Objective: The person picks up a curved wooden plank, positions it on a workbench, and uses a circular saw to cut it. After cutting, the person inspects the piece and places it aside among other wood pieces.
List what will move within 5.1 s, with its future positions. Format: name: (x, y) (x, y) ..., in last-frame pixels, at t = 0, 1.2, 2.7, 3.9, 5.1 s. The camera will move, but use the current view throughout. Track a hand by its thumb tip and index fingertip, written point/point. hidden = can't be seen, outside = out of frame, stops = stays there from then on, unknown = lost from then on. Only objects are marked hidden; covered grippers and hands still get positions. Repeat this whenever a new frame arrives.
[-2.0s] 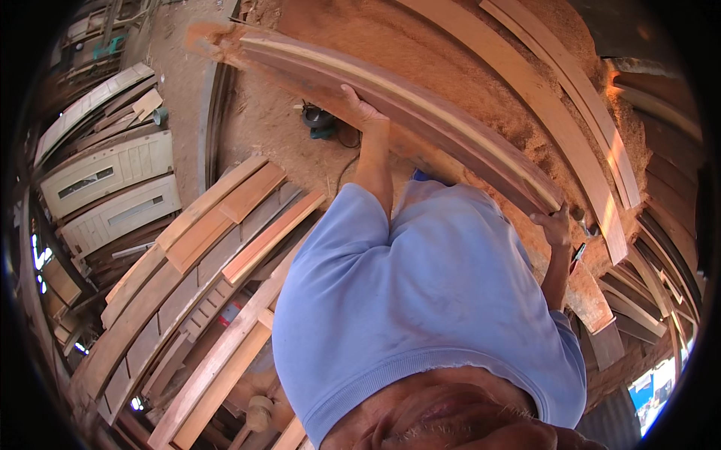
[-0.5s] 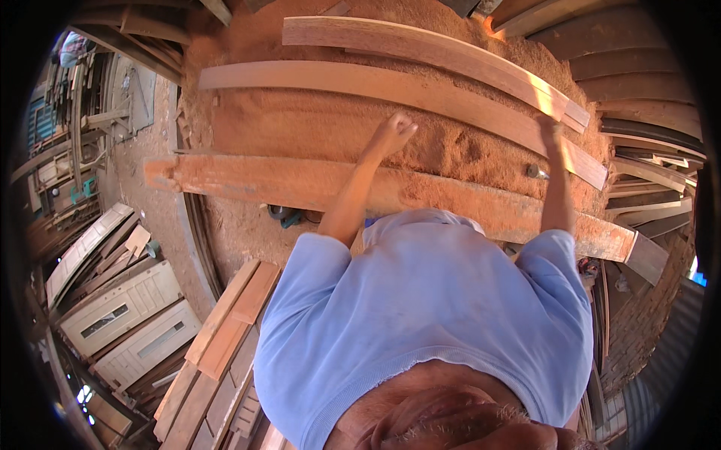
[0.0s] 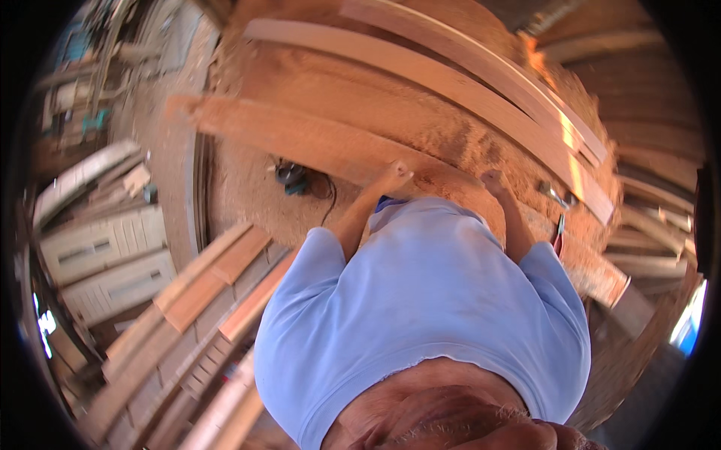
short pale-edged wooden plank: (259, 295) (259, 295) (255, 297) (247, 294) (261, 264)
left hand: (413, 175)/(404, 171) (354, 251)/(359, 255) (234, 323)/(227, 331) (238, 301)/(228, 310) (261, 264)/(263, 251)
right hand: (477, 174)/(481, 178) (364, 177)/(370, 177) (293, 192)/(295, 194) (235, 296)/(228, 303) (246, 280)/(243, 280)

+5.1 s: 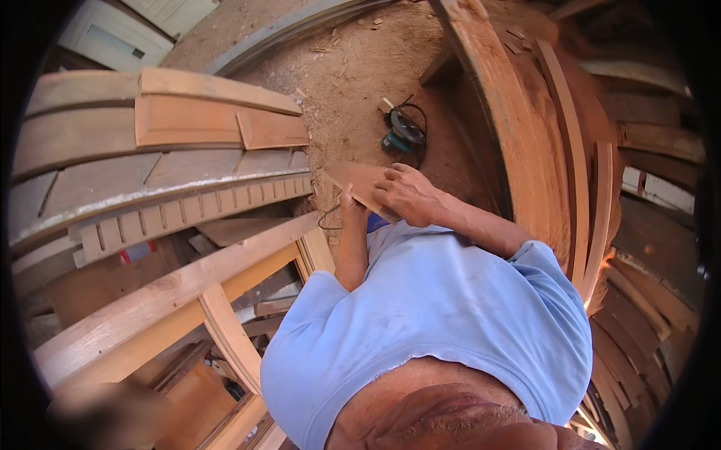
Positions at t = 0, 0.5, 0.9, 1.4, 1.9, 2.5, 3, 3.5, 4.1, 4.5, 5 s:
short pale-edged wooden plank: (363, 186) (483, 122) (515, 116) (512, 121) (510, 113) (515, 117) (516, 119) (533, 142) stops
left hand: (350, 181)/(362, 171) (470, 124)/(450, 121) (518, 143)/(495, 128) (518, 144)/(500, 128) (526, 164)/(502, 138) (527, 147)/(502, 119) (418, 205)/(406, 200) (398, 197)/(390, 192) (407, 204)/(390, 199) (400, 149)/(386, 150) (389, 141)/(389, 142)
right hand: (397, 205)/(388, 200) (529, 221)/(532, 201) (520, 225)/(538, 206) (527, 224)/(534, 205) (521, 224)/(527, 210) (519, 206)/(529, 194) (520, 201)/(531, 191) (499, 167)/(511, 151) (457, 211)/(461, 197) (469, 199)/(476, 187) (463, 205)/(471, 194)

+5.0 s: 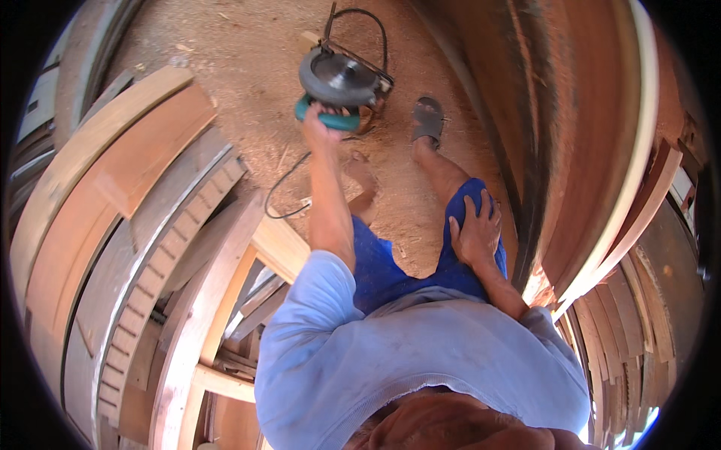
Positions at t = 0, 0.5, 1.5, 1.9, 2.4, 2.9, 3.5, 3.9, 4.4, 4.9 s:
teal circular saw: (340, 82) (346, 322) (526, 356) (535, 337) (545, 322) (547, 318) (547, 315) (547, 316) (549, 321) (552, 322)
red-handled pliers: hidden hidden (525, 332) (525, 332) (524, 317) (520, 322) (524, 389) (523, 389) (525, 386) (527, 383)
left hand: (318, 103)/(318, 106) (290, 336)/(307, 316) (494, 370)/(508, 355) (510, 352)/(521, 334) (525, 333)/(533, 321) (530, 325)/(539, 319) (528, 323)/(538, 317) (524, 325)/(534, 320) (529, 329)/(539, 323) (534, 331)/(542, 323)
right hand: (456, 219)/(470, 196) (473, 250)/(479, 234) (521, 341)/(521, 332) (511, 333)/(511, 328) (510, 320)/(516, 316) (511, 322)/(512, 317) (506, 391)/(509, 383) (506, 390)/(507, 381) (504, 387)/(509, 381) (501, 387)/(507, 386)

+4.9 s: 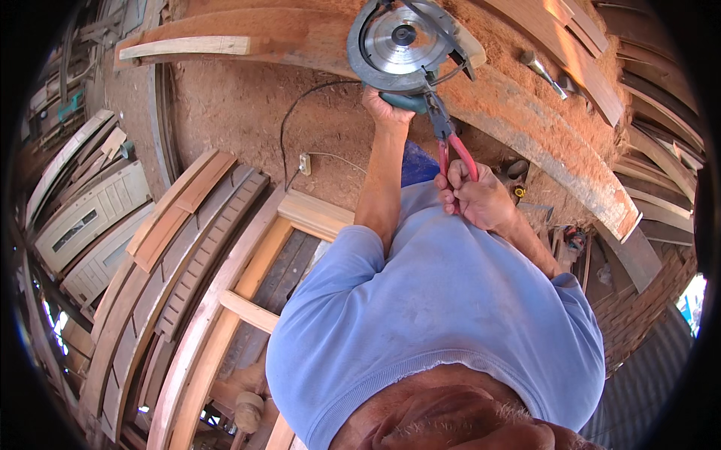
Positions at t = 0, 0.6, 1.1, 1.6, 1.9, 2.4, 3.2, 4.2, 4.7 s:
red-handled pliers: (446, 135) (452, 142) (451, 141) (449, 140) (449, 141) (452, 141) (465, 146) (510, 95) (503, 95)
right hand: (457, 197)/(459, 186) (465, 192)/(443, 169) (465, 194)/(439, 167) (459, 192)/(454, 177) (445, 193)/(439, 182) (465, 193)/(459, 182) (475, 204)/(454, 181) (516, 131)/(516, 98) (510, 132)/(508, 100)

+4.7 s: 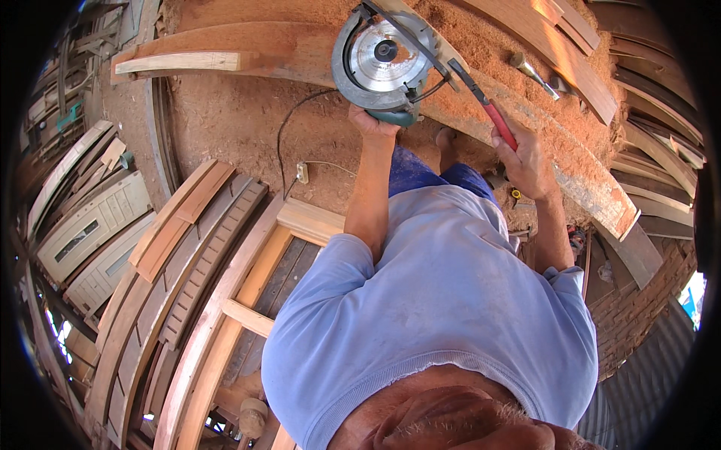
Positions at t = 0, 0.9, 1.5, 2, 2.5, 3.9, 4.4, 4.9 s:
red-handled pliers: (487, 103) (480, 103) (479, 101) (480, 102) (479, 101) (489, 120) (493, 112) (484, 105)
right hand: (496, 140)/(494, 107) (492, 138)/(491, 105) (490, 136)/(488, 104) (491, 136)/(488, 104) (490, 135)/(489, 104) (501, 166)/(489, 136) (506, 166)/(497, 149) (504, 151)/(492, 118)

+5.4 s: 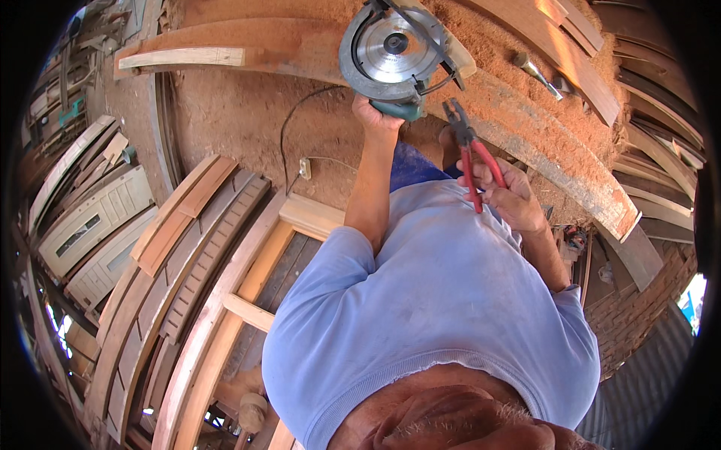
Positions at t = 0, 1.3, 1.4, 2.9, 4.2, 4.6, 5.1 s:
red-handled pliers: (470, 146) (432, 144) (435, 141) (437, 138) (455, 143) (470, 146) (455, 143)
right hand: (491, 193)/(473, 163) (452, 194)/(429, 177) (457, 193)/(433, 177) (438, 188)/(427, 177) (461, 181)/(453, 173) (476, 181)/(466, 156) (463, 180)/(454, 157)

